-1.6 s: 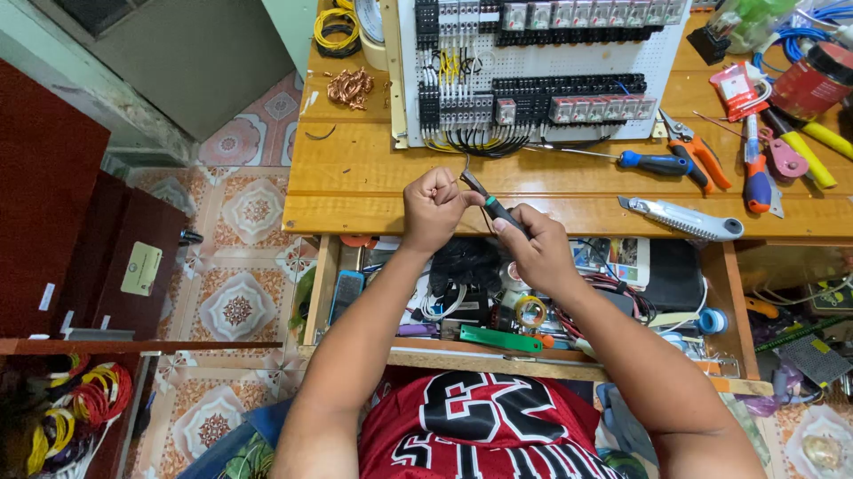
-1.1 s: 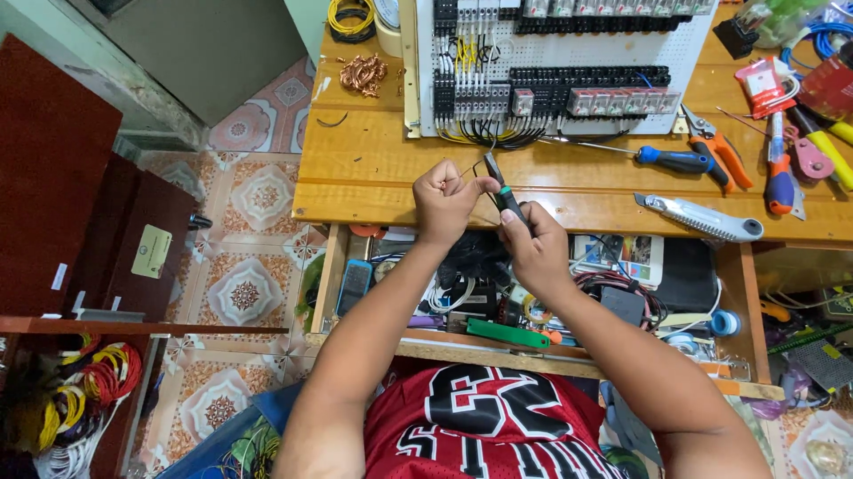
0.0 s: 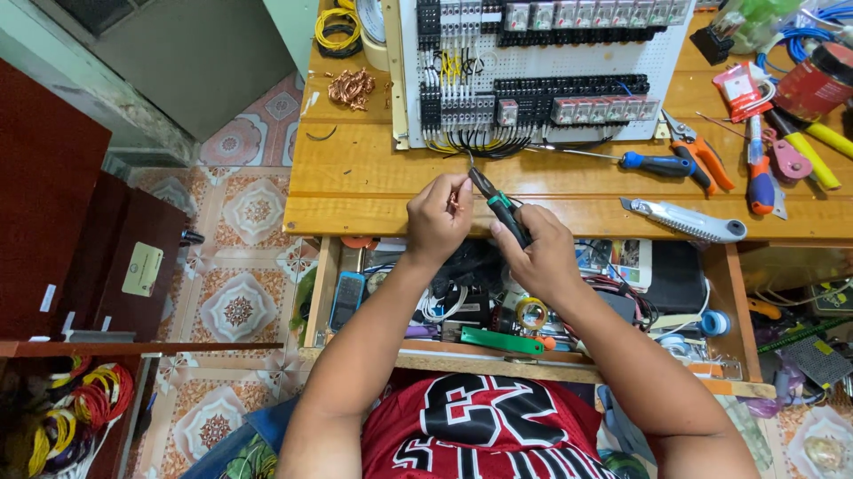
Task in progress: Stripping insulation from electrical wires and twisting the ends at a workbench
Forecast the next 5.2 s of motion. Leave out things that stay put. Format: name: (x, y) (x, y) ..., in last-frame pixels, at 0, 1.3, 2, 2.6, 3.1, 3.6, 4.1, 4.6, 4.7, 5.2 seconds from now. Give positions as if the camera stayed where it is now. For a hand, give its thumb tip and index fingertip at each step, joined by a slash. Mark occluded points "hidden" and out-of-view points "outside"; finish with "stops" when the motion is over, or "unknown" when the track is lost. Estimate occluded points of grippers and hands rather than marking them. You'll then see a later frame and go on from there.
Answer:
green and black pliers: (498, 205) (495, 203) (511, 190) (495, 203) (505, 198) (501, 200) (501, 203) (507, 210) stops
long thin black wire with copper core: (469, 162) (463, 173) (483, 166) (463, 175) (473, 177) (469, 176) (467, 180) (466, 166) stops
left hand: (466, 180)/(469, 184) (487, 186)/(448, 201) (465, 174)/(461, 165) (468, 178)/(453, 165) (452, 172)/(456, 162) (462, 177)/(451, 165) (465, 186)/(457, 184) (473, 199)/(463, 199) (476, 199)/(467, 200) (489, 217)/(467, 190)
right hand: (495, 226)/(516, 234) (495, 216)/(501, 232) (512, 208)/(519, 225) (496, 220)/(507, 232) (506, 214)/(515, 227) (503, 217)/(517, 227) (503, 222)/(519, 232) stops

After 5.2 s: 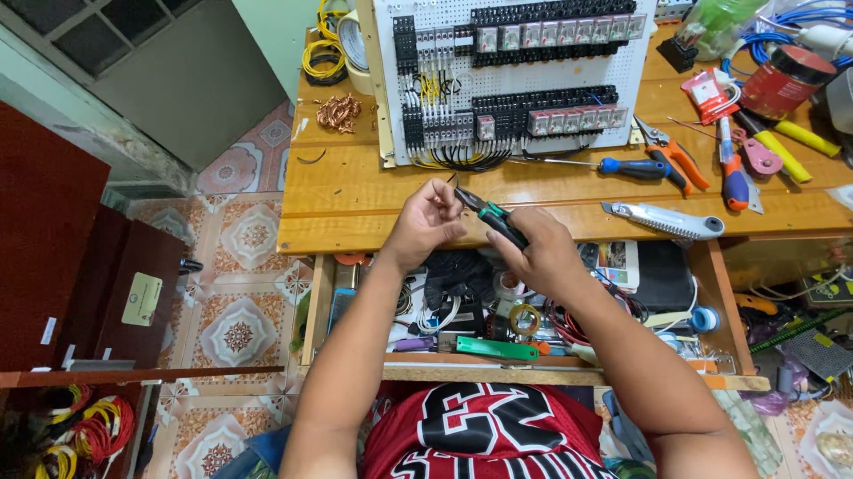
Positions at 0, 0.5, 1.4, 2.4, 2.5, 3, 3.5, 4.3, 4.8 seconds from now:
green and black pliers: (493, 216) (479, 217) (493, 204) (513, 193) (516, 197) (525, 193) stops
long thin black wire with copper core: (454, 180) (448, 197) (463, 208) (478, 220) (483, 228) (489, 212) (491, 218) (512, 206) (509, 217)
left hand: (475, 227)/(453, 203) (476, 203)/(424, 216) (436, 183)/(434, 177) (460, 198)/(455, 195) (475, 213)/(462, 211) (494, 247)/(482, 231) (496, 226)/(492, 216) (492, 230)/(485, 224) (521, 244)/(489, 252)
right hand: (493, 236)/(512, 236) (482, 234)/(499, 242) (495, 222)/(518, 226) (517, 209)/(528, 195) (508, 206)/(511, 193) (486, 230)/(485, 220) (494, 221)/(496, 215) (524, 203)/(518, 204) (517, 211)/(514, 216)

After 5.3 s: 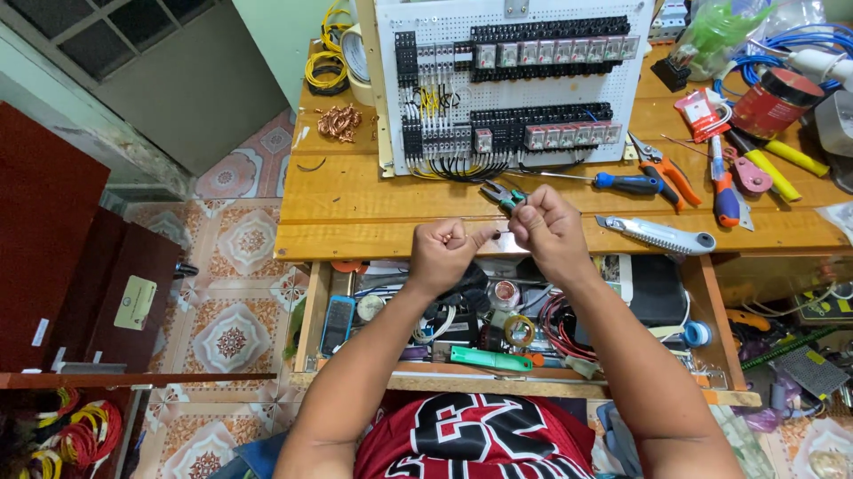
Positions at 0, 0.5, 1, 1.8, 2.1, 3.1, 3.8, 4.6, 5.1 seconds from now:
long thin black wire with copper core: (507, 229) (379, 197) (349, 182) (384, 207) (397, 212) (310, 332) (309, 350) (262, 353) (272, 317)
black insulation strip: hidden hidden hidden (390, 201) (390, 201) (363, 194) hidden hidden hidden
left hand: (494, 228)/(454, 253) (362, 162)/(331, 198) (273, 135)/(284, 151) (384, 212)/(374, 196) (367, 218)/(368, 222) (287, 336)/(285, 330) (296, 354)/(288, 354) (254, 354)/(249, 349) (260, 318)/(258, 309)
right hand: (524, 205)/(521, 212) (646, 157)/(645, 173) (392, 191)/(389, 183) (386, 224)/(375, 216) (432, 205)/(422, 205) (376, 197)/(386, 200) (296, 181)/(295, 173) (263, 145)/(236, 138) (209, 163)/(219, 160)

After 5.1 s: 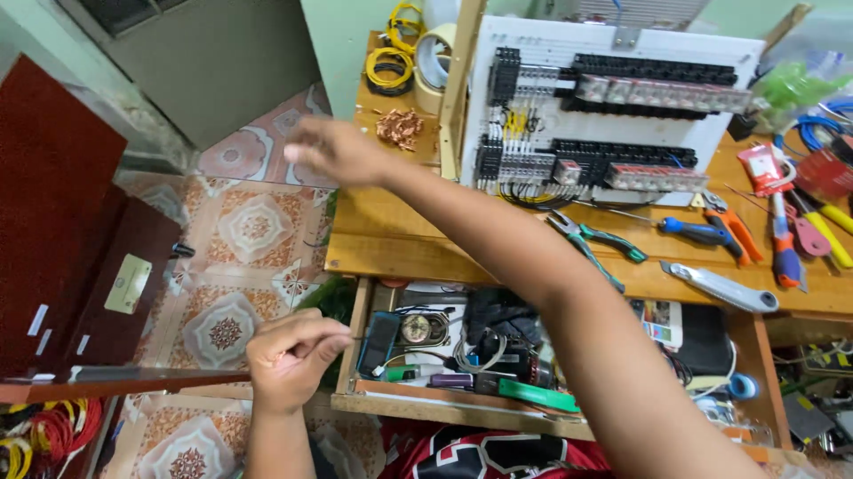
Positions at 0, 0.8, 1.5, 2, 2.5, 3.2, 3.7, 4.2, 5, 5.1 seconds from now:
green and black pliers: (590, 242) (590, 242) (590, 242) (590, 242) (590, 242) (603, 228) (610, 231) stops
silver utility knife: (721, 286) (721, 286) (721, 286) (721, 286) (721, 286) (721, 286) (712, 276) (827, 291) (537, 227) (535, 229)
long thin black wire with copper core: (363, 341) (625, 260) (598, 251) (581, 258) (568, 256) (561, 246) (593, 252) (616, 249) (511, 241) (511, 240)
left hand: (350, 341)/(347, 329) (551, 233)/(550, 237) (523, 233)/(519, 234) (526, 241)/(534, 226) (539, 245)/(540, 241) (521, 240)/(518, 236) (518, 243)/(515, 239) (519, 243)/(513, 242) (498, 241)/(496, 239) (495, 244)/(495, 242)
right hand: (285, 155)/(288, 150) (718, 286)/(702, 273) (670, 262)/(673, 258) (647, 272)/(657, 265) (593, 272)/(605, 243) (621, 242)/(629, 221) (710, 295)/(716, 264) (822, 312)/(836, 287) (529, 250)/(539, 237) (529, 249)/(540, 237)

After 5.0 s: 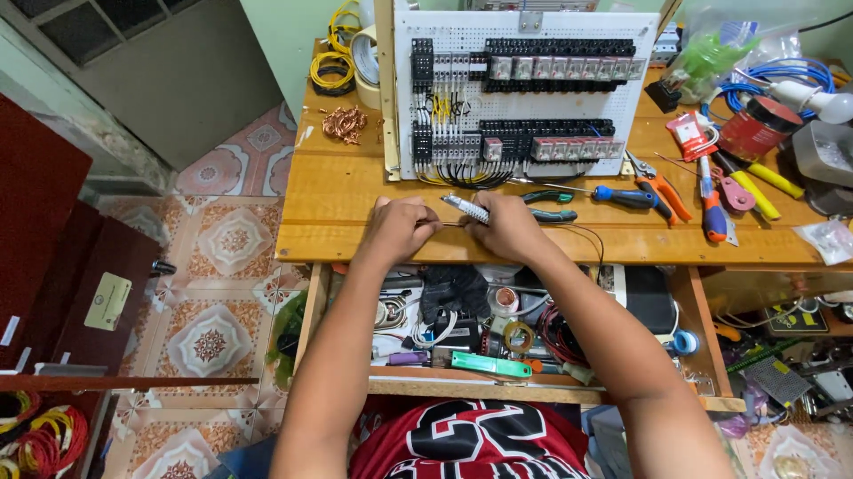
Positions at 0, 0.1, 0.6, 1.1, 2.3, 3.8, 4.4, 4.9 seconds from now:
silver utility knife: (475, 210) (473, 212) (472, 208) (466, 215) (432, 226) (423, 235) (433, 237) (441, 239)
long thin black wire with copper core: (450, 225) (450, 224) (447, 220) (444, 226) (557, 225) (549, 224) (548, 232) (544, 230)
left hand: (438, 226)/(437, 224) (435, 229)/(436, 227) (425, 220)/(430, 216) (423, 222)/(428, 226) (415, 238)/(420, 241) (414, 239)/(416, 244) stops
right hand: (469, 232)/(477, 220) (469, 232)/(477, 219) (469, 227)/(478, 215) (464, 227)/(454, 200) (456, 242)/(440, 235) (449, 252)/(441, 246) (447, 252)/(437, 245) (445, 252)/(431, 238)

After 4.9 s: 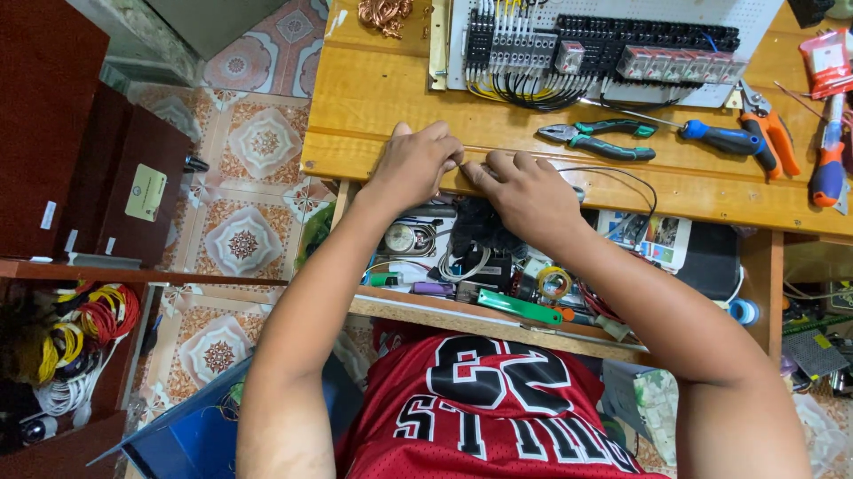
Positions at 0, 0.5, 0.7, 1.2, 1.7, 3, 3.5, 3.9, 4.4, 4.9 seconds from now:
silver utility knife: (490, 173) (493, 176) (493, 175) (502, 170) hidden (548, 177) (609, 152) (586, 168) (539, 160) (492, 153)
long thin black wire with copper core: (610, 169) (609, 168) (607, 167) (608, 167) (607, 165) (506, 167) (524, 152) (520, 159) (489, 156) (475, 151)
left hand: (451, 162)/(451, 164) (452, 165)/(453, 162) (451, 163)/(452, 162) (454, 157)/(454, 164) (454, 163)/(455, 161) (491, 151)/(491, 159) (455, 143)/(463, 152) (477, 158)/(474, 154) (467, 158)/(468, 154) (462, 156)/(466, 154)
right hand: (487, 184)/(472, 166) (486, 187)/(465, 165) (486, 187)/(466, 166) (496, 184)/(474, 165) (496, 181)/(476, 168) (525, 194)/(528, 194) (584, 165)/(602, 170) (573, 180)/(583, 170) (510, 173)/(502, 147) (492, 166)/(491, 150)

